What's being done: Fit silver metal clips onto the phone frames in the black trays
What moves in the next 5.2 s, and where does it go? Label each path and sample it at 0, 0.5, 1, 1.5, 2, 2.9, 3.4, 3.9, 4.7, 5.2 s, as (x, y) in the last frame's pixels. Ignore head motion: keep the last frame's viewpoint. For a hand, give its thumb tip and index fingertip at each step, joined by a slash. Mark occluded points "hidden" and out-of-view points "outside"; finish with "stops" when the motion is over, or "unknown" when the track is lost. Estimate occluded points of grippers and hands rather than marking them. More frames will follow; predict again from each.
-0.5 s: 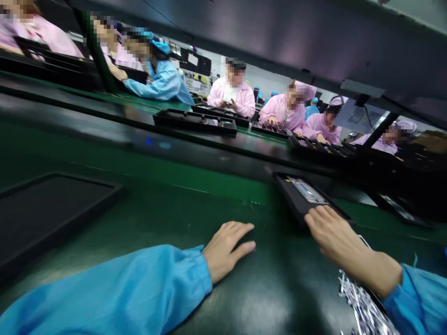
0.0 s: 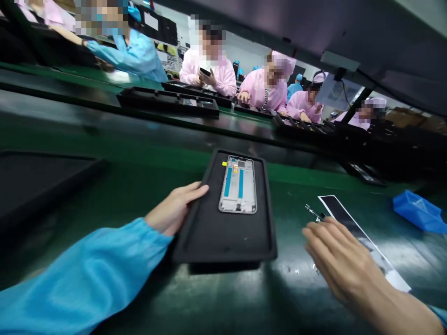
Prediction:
black tray with phone frame: (230, 207) (238, 264) (246, 317) stops
small silver metal clip: hidden hidden hidden (331, 249) (331, 246) (342, 256) (339, 253) (324, 274) (285, 242) hidden
right hand: (322, 254)/(300, 240) (322, 269)/(316, 267) (332, 256)/(328, 258) (337, 251)/(333, 251) (338, 250)/(334, 249) (389, 278)/(383, 277) (440, 327)/(436, 328) (337, 302)/(325, 314) (299, 276)/(294, 283) (311, 283)/(298, 279)

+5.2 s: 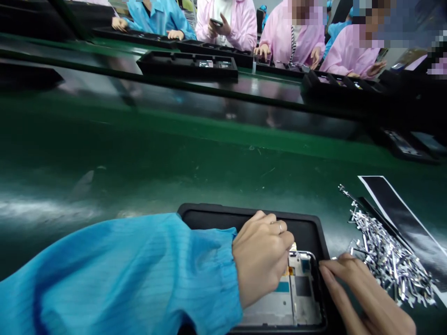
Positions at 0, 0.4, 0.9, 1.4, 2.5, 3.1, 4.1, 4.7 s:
left hand: (286, 248)/(282, 258) (289, 247)/(286, 260) (291, 245)/(286, 261) (292, 246)/(287, 262) (291, 248)/(287, 264) (289, 255)/(286, 267) (290, 258)/(287, 265) (296, 264)/(290, 268)

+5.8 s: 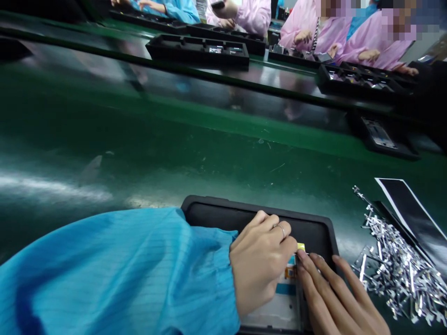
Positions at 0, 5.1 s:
left hand: (289, 248)/(284, 265) (298, 124)/(291, 121)
right hand: (321, 300)/(296, 274) (379, 258)/(352, 243)

